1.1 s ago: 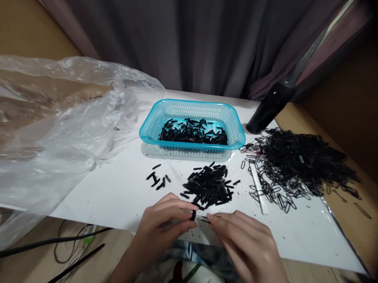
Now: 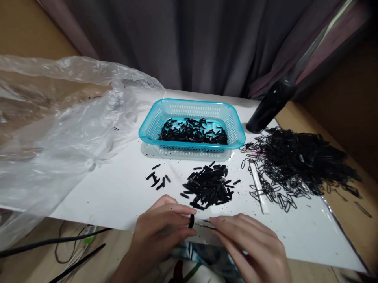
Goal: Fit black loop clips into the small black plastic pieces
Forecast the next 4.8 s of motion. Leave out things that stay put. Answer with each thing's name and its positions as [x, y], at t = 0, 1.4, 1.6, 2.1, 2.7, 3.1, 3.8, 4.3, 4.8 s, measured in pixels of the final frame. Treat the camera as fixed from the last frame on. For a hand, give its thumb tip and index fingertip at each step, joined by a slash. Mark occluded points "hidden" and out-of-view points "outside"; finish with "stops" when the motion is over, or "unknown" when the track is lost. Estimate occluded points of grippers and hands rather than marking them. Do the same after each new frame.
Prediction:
black metal tweezers: [210, 225] [210, 236] [216, 238] [243, 210] [258, 155] [233, 170] [225, 173] [227, 176] [229, 168]
small black plastic piece: [191, 221] [194, 228] [198, 233] [203, 202] hidden hidden hidden hidden hidden
left hand: [197, 230]/[189, 230] [196, 231]/[193, 240] [201, 235]/[197, 244] [204, 203]/[200, 211] [228, 191]/[224, 192] [206, 171]/[206, 175] [210, 171]/[206, 177] [211, 173]/[209, 180] [212, 176]/[207, 183]
right hand: [222, 229]/[212, 225] [220, 243]/[205, 245] [221, 240]/[213, 244] [233, 210]/[228, 207] [247, 155]/[245, 147] [231, 174]/[226, 168] [231, 177]/[220, 171] [230, 179]/[221, 176] [230, 171]/[226, 168]

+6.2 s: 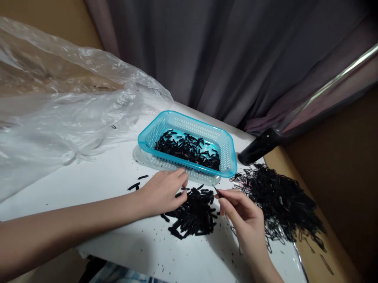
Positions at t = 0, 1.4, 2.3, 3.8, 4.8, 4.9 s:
black metal tweezers: [221, 194] [215, 196] [220, 197] [218, 201] [219, 203] [219, 204]
left hand: [183, 189]/[184, 189] [203, 193]/[199, 183] [199, 191]/[190, 201] [200, 192]/[199, 200] [199, 197]/[197, 206] [199, 197]/[196, 206]
right hand: [220, 201]/[218, 193] [213, 199]/[210, 194] [217, 198]/[214, 196] [219, 206]/[213, 200] [219, 207]/[212, 206] [218, 206]/[212, 206]

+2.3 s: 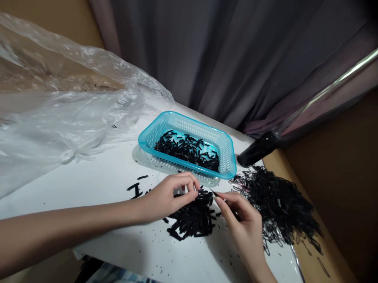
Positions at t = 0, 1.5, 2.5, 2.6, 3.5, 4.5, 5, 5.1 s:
black metal tweezers: [220, 198] [217, 202] [218, 204] [218, 205] [225, 208] [214, 202] [216, 210] [208, 223]
small black plastic piece: [197, 191] [202, 191] [202, 195] [203, 195] [200, 192] [202, 194] [201, 198] [199, 189]
left hand: [199, 192]/[190, 202] [200, 193]/[198, 201] [199, 198]/[197, 207] [198, 198]/[196, 208] [197, 193]/[191, 204] [199, 196]/[196, 206] [198, 197]/[194, 207] [197, 191]/[192, 201]
right hand: [217, 199]/[214, 197] [218, 207]/[213, 202] [218, 208]/[212, 207] [217, 208]/[212, 208] [216, 208]/[213, 202] [218, 209]/[209, 202] [212, 214]/[205, 213] [208, 224]/[200, 222]

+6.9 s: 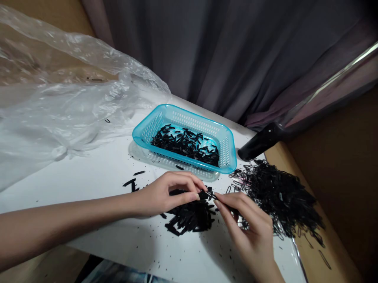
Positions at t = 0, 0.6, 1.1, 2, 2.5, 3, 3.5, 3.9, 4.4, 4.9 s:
black metal tweezers: [220, 200] [213, 202] [219, 201] [216, 201] [215, 203] [214, 208] [218, 200] [214, 200] stops
left hand: [199, 196]/[197, 203] [199, 198]/[197, 203] [199, 197]/[196, 205] [199, 198]/[198, 205] [198, 198]/[196, 206] [198, 199]/[191, 209] [198, 195]/[191, 204] [199, 195]/[190, 203] [199, 197]/[191, 206] [200, 194]/[189, 202]
right hand: [222, 204]/[214, 200] [218, 208]/[208, 202] [222, 207]/[212, 202] [223, 209]/[213, 202] [223, 210]/[211, 204] [214, 213]/[205, 206] [222, 206]/[214, 201] [220, 208]/[210, 201] [223, 209]/[209, 204] [220, 211]/[209, 206]

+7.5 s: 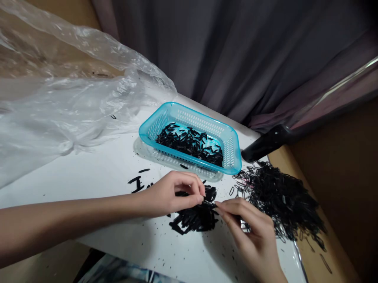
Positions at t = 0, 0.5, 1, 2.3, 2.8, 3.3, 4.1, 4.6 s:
black metal tweezers: [219, 207] [219, 208] [219, 200] [225, 203] [226, 202] [222, 199] [225, 197] [221, 205]
left hand: [205, 200]/[195, 207] [203, 195]/[194, 202] [204, 195]/[194, 202] [199, 199]/[210, 192] [195, 187]/[201, 193] [202, 186]/[200, 186] [202, 188]/[199, 193] [200, 190]/[189, 194]
right hand: [223, 211]/[215, 209] [223, 214]/[213, 210] [226, 209]/[215, 201] [221, 204]/[215, 199] [221, 203]/[216, 197] [219, 204]/[213, 195] [226, 202]/[219, 195] [219, 209]/[212, 201]

